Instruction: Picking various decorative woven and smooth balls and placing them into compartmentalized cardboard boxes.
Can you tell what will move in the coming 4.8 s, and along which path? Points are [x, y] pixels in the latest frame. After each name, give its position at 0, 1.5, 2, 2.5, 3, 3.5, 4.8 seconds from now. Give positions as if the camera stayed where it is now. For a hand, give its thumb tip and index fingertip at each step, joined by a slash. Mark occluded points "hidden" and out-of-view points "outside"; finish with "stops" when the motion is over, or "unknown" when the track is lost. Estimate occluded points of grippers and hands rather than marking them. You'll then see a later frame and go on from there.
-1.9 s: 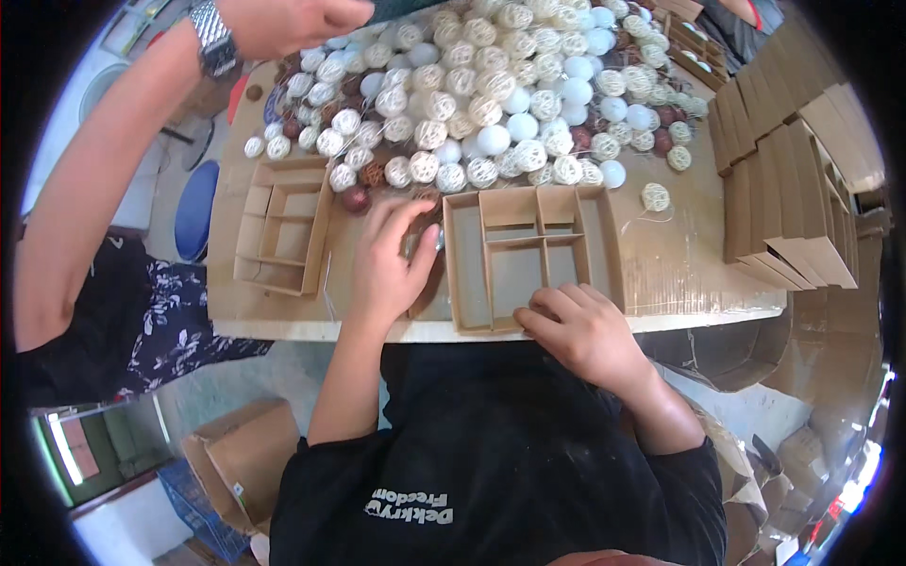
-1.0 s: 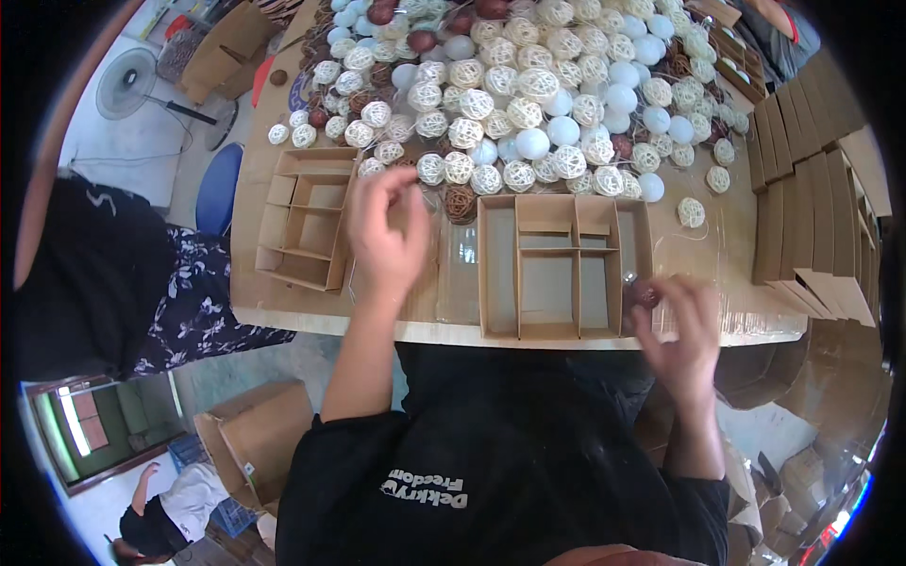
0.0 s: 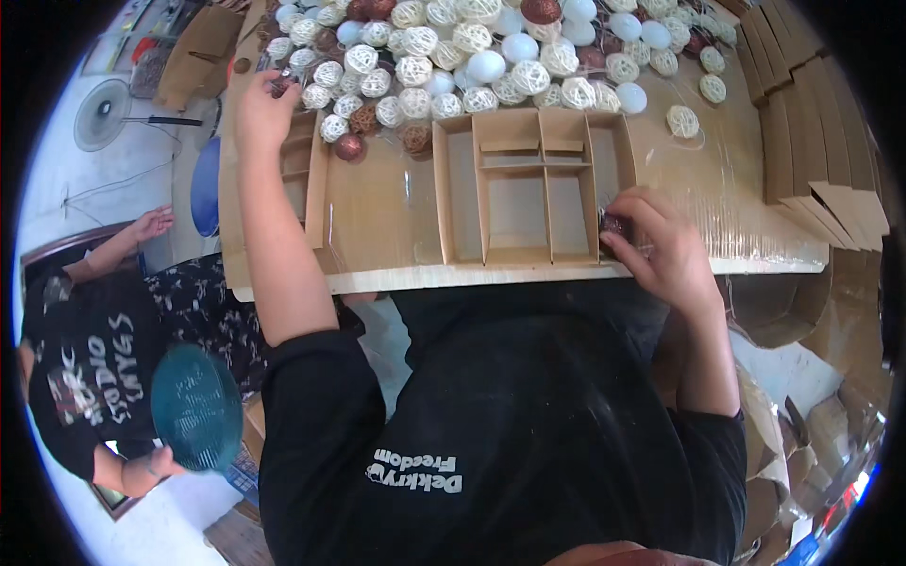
dark red glitter ball: [280, 86] [460, 135] hidden hidden hidden [459, 141] [459, 141]
white woven ball: [682, 122] [682, 122] [688, 124] [611, 192] [622, 180] [668, 143] [616, 200]
white woven ball: hidden hidden hidden [564, 55] [463, 127] [498, 82] [545, 112]
dark red glitter ball: hidden [618, 73] [618, 73] [618, 73] [616, 135] [612, 140] [645, 96]
white woven ball: hidden hidden [583, 92] [583, 92] [587, 83] [561, 113] [575, 136]
left hand: [286, 88]/[270, 75] [466, 146]/[467, 120] [481, 114]/[478, 93] [542, 77]/[559, 51] [448, 125]/[459, 87] [464, 75]/[469, 41] [551, 138]/[543, 92]
right hand: [614, 231]/[619, 207] [611, 215]/[613, 206] [696, 109]/[713, 98] [629, 217]/[630, 183] [627, 196]/[634, 160] [673, 174]/[688, 139] [644, 116]/[650, 76]

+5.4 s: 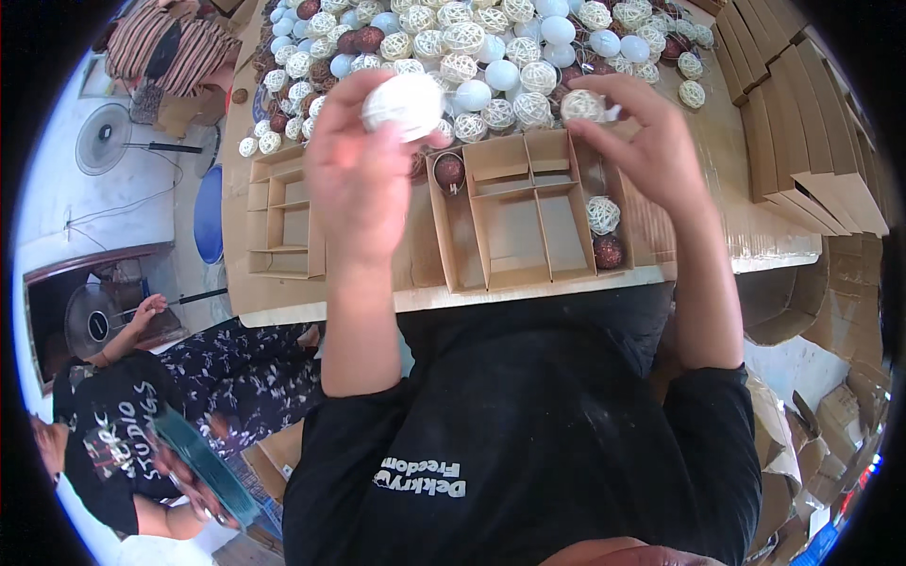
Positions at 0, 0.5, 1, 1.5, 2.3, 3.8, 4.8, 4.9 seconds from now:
white woven ball: [403, 108] [438, 204] [453, 205] [450, 212] [443, 229] [437, 204] stops
smooth white ball: [473, 95] [473, 95] [473, 95] [473, 95] [473, 95] [476, 100] [449, 241] [453, 247]
smooth white ball: [501, 75] [501, 75] [501, 75] [501, 75] [501, 75] [496, 80] [573, 192] [572, 190]
smooth white ball: [606, 109] [606, 109] [642, 119] stops
left hand: [389, 125]/[382, 66] [455, 213]/[449, 179] [472, 205]/[452, 185] [459, 219]/[454, 195] [460, 246]/[448, 210] [482, 114]/[469, 86] [462, 250]/[459, 232] [466, 256]/[465, 241]
right hand: [574, 123]/[577, 83] [650, 78]/[669, 56] [648, 107]/[662, 90] [647, 109]/[661, 92] [646, 107]/[661, 87] [509, 96]/[511, 59] [610, 191]/[603, 164] [606, 189]/[600, 161]

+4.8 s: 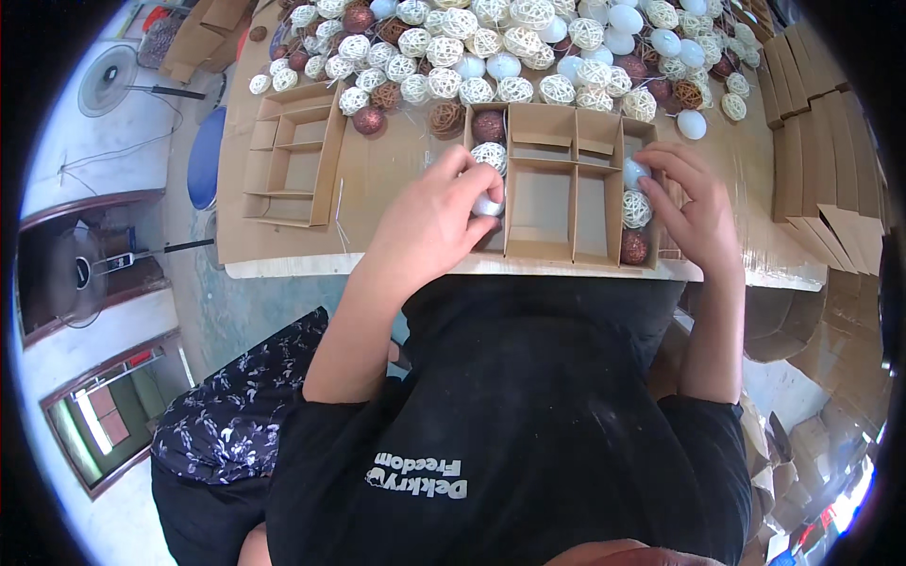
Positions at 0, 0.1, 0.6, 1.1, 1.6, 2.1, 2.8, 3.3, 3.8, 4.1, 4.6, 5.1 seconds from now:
brown woven ball: [385, 96] [385, 96] [385, 96] [394, 99] [404, 102] [415, 106] [438, 54] [394, 52] [397, 84] [415, 96] [406, 120] [456, 235]
brown woven ball: [687, 95] [687, 95] [687, 95] [687, 95] [687, 95] [687, 95] [687, 95] [687, 95] [687, 95] [702, 97] [725, 101] [692, 159]
brown woven ball: [446, 119] [446, 119] [446, 119] [446, 119] [446, 119] [446, 119] [451, 110] [425, 108] [431, 88] [421, 97] [405, 111] [392, 124]
white woven ball: hidden hidden [414, 91] [414, 91] [414, 91] [448, 101] [466, 72] [453, 109] [437, 117] stops
left hand: [487, 218]/[488, 197] [490, 225]/[493, 209] [489, 215]/[489, 195] [452, 179]/[450, 154] [397, 111]/[382, 79] [439, 111]/[410, 86] [430, 72]/[414, 64] [400, 58]/[405, 53] [421, 95]/[382, 73] [437, 103]/[402, 74] [427, 141]/[399, 97] [454, 258]/[462, 214]
right hand: [647, 183]/[645, 154] [645, 180]/[642, 151] [651, 206]/[650, 185] [663, 199]/[660, 186] [664, 194]/[660, 181] [675, 201]/[671, 189] [677, 188]/[670, 178] [658, 183]/[659, 170] [671, 133]/[677, 115] [672, 62]/[675, 59] [705, 104]/[719, 80] [690, 173]/[691, 138]

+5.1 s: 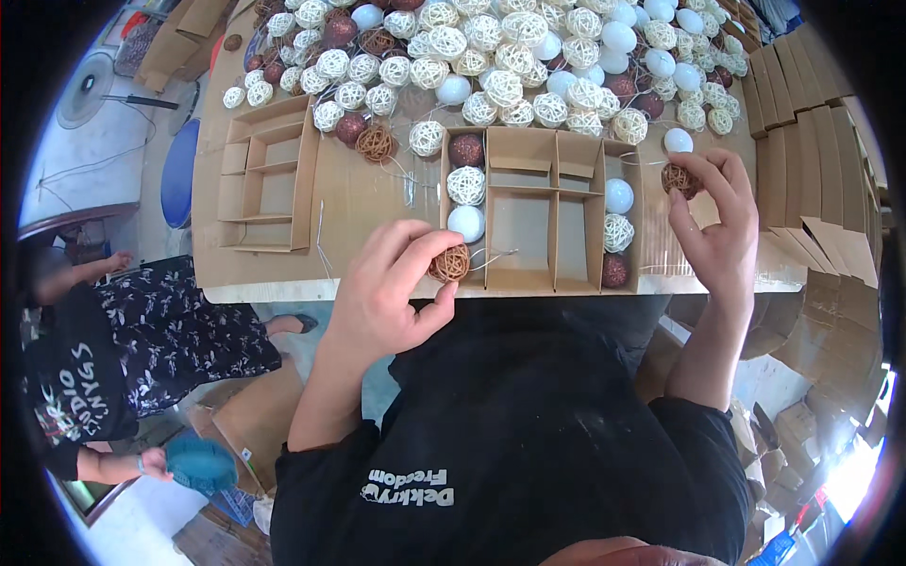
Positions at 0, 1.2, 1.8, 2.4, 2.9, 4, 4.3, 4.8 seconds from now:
cardboard box with dividers: [541, 209] [541, 209] [541, 209] [549, 193] outside hidden hidden hidden
dark red glitter ball: [466, 151] [466, 151] [466, 151] [459, 122] hidden hidden hidden hidden
white woven ball: [466, 185] [466, 185] [466, 185] [469, 158] hidden hidden hidden hidden
smooth white ball: [466, 224] [466, 224] [466, 224] [466, 205] hidden hidden hidden hidden
smooth white ball: [617, 195] [617, 195] [617, 195] [636, 185] hidden hidden hidden hidden
brown woven ball: [449, 262] [407, 264] [470, 262] [454, 256] hidden hidden hidden hidden
brown woven ball: [681, 178] [620, 160] [620, 160] [636, 143] hidden hidden hidden hidden
cardboard box with dividers: hidden hidden hidden hidden [852, 181] [852, 181] [847, 202] [544, 229]
left hand: [445, 283]/[455, 240] [410, 282]/[419, 235] [459, 284]/[460, 265] [394, 248]/[398, 231] [415, 215]/[409, 212] [405, 209]/[398, 211] [406, 210]/[399, 213] [479, 250]/[480, 220]
right hand: [679, 193]/[682, 159] [642, 173]/[645, 134] [645, 190]/[650, 165] [666, 200]/[658, 174] [760, 7]/[748, 1] unknown

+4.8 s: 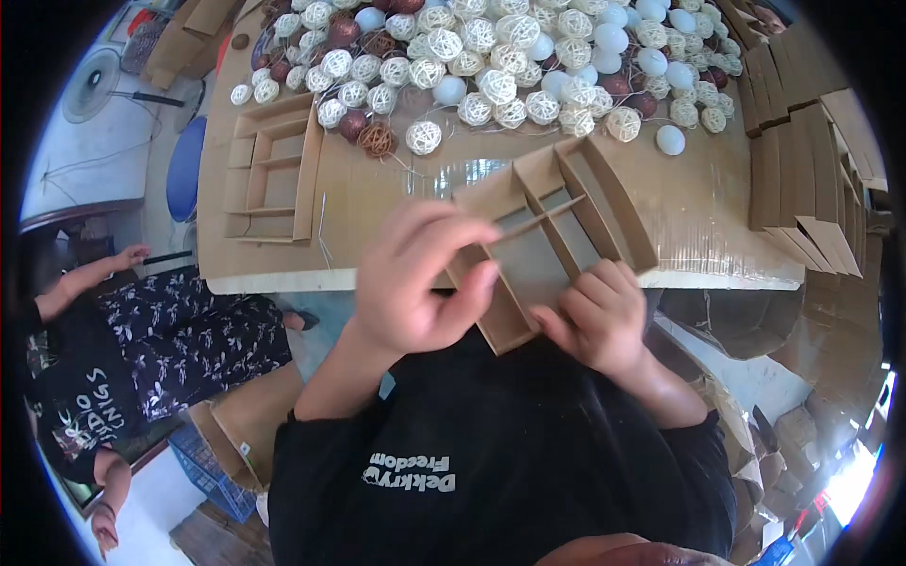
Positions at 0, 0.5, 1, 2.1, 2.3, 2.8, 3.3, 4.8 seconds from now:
cardboard box with dividers: [545, 238] [522, 218] [519, 208] stops
smooth white ball: [670, 140] [670, 140] [670, 140] [601, 229] [597, 239] [610, 221] [682, 150] [644, 177]
dark red glitter ball: [353, 125] [353, 125] [353, 125] [353, 125] [353, 125] [353, 125] hidden [445, 178]
left hand: [480, 260]/[481, 231] [545, 204]/[534, 161] [532, 195]/[527, 148] [534, 192]/[531, 149] [533, 191]/[530, 148] [538, 192]/[531, 151] [398, 111]/[388, 82] [454, 198]/[445, 165]
right hand: [534, 317]/[573, 310] [505, 307]/[525, 291] [655, 151]/[669, 136] [600, 235]/[609, 212] [598, 234]/[600, 217] [604, 231]/[611, 200] [679, 154]/[711, 135] [645, 107]/[650, 102]

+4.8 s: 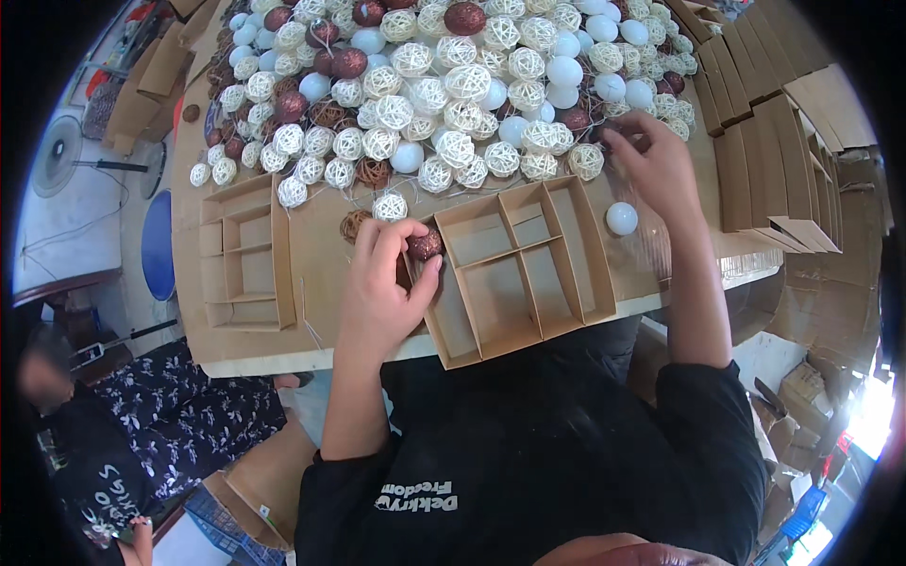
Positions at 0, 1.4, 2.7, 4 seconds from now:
dark red glitter ball: [423, 245] [431, 254] [442, 258] [442, 258]
dark red glitter ball: [606, 136] [586, 306] stops
white woven ball: [585, 161] [585, 161] [578, 249] [579, 253]
white woven ball: [435, 174] [435, 174] [463, 141] [433, 268]
left hand: [435, 262]/[422, 231] [432, 258]/[424, 220] [469, 152]/[459, 120] [438, 285]/[434, 252]
right hand: [613, 133]/[617, 124] [576, 325]/[583, 282] [584, 258]/[588, 232] [580, 235]/[584, 228]

